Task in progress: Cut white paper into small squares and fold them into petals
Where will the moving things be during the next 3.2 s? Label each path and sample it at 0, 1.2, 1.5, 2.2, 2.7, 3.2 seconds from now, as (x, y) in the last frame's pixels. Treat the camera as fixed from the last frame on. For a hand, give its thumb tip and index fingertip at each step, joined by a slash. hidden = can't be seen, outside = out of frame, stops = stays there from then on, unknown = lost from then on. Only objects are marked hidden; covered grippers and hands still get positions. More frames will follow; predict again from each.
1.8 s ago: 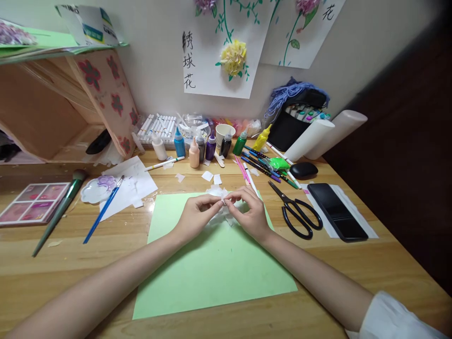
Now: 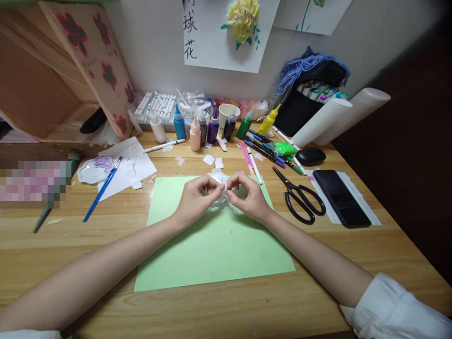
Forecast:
small white paper square: (225, 187) (226, 188) (227, 188) (226, 185) (228, 184) (235, 173)
left hand: (225, 186)/(221, 193) (227, 188)/(222, 196) (227, 189)/(223, 196) (228, 190)/(230, 188) (219, 183)/(217, 189) (207, 179)/(206, 183)
right hand: (228, 192)/(229, 191) (229, 187)/(229, 188) (229, 187)/(229, 188) (228, 186)/(229, 188) (231, 186)/(234, 189) (239, 176)/(243, 180)

